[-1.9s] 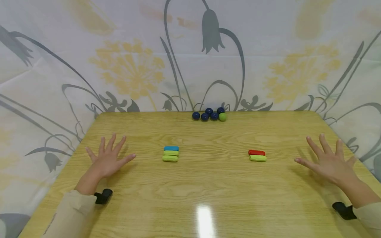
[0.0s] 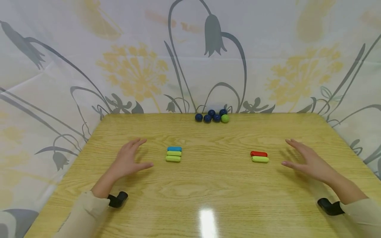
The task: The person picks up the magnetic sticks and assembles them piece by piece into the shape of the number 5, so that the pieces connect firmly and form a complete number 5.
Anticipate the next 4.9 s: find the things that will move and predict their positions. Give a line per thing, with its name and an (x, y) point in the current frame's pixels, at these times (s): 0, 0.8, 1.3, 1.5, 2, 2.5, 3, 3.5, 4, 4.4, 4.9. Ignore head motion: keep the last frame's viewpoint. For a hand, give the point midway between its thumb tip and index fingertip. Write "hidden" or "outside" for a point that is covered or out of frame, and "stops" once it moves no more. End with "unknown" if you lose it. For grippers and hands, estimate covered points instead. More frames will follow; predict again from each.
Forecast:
lime green magnetic stick: (173, 159) (173, 159) (173, 159) (173, 159) (173, 159) (173, 159) (174, 160) (178, 163) (191, 163) (200, 158) (209, 158)
left hand: (151, 152) (162, 156) (167, 157) (169, 158) (172, 159) (174, 160) (176, 161) (180, 163) (192, 163) (201, 158) (210, 157)
right hand: (285, 150) (272, 150) (264, 148) (262, 148) (257, 147) (252, 145) unknown

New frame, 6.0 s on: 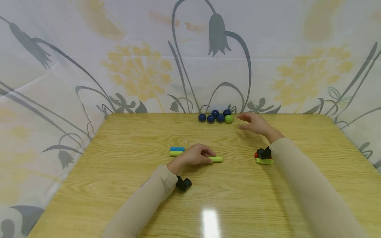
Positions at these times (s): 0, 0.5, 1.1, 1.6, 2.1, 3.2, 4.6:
green magnetic ball: (229, 119) (229, 119) (227, 125) (229, 130) (228, 137) (229, 153) (229, 159)
left hand: (216, 158) (216, 158) (216, 158) (216, 158) (216, 158) (216, 155) (214, 140)
right hand: (239, 122) (233, 120) (229, 124) (230, 130) (230, 137) (231, 152) (231, 159)

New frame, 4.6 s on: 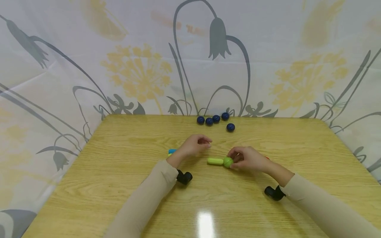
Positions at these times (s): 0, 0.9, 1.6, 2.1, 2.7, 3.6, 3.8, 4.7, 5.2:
dark blue magnetic ball: (201, 120) (201, 120) (202, 123) (200, 127) (202, 140) (203, 159) stops
left hand: (213, 143) (203, 119) (205, 120) (202, 125) (204, 138) (205, 158) stops
right hand: (230, 162) (231, 163) (231, 163) (231, 163) (231, 163) (231, 162) (231, 162) (250, 160) (257, 163)

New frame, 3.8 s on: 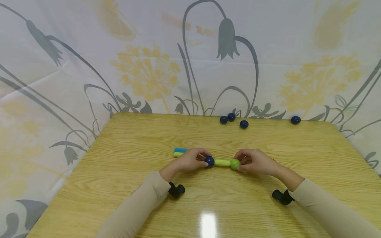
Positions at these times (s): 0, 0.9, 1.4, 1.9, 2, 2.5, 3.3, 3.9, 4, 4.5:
lime green magnetic stick: hidden hidden (268, 166) (268, 170) (268, 171) (262, 173) (244, 174) (232, 174) (230, 174) (220, 174)
right hand: (237, 163) (256, 161) (263, 165) (265, 168) (265, 169) (260, 171) (243, 171) (231, 171) (229, 170) (220, 169)

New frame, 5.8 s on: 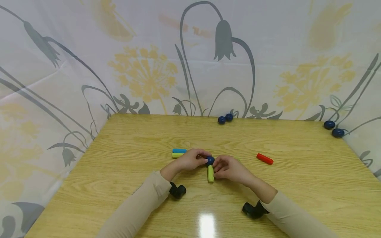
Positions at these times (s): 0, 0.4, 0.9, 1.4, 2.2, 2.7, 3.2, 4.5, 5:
right hand: (215, 170) (224, 169) (238, 168) (251, 164) (268, 161) (280, 158) (286, 156) (328, 139) (335, 135)

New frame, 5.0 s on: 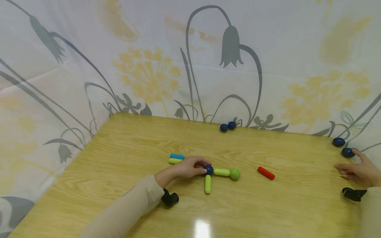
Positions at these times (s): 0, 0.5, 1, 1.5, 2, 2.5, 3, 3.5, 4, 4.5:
dark blue magnetic ball: (348, 153) (332, 157) (315, 161) (291, 168) (271, 173) (257, 180) (240, 185) (227, 192) (213, 198) (206, 197)

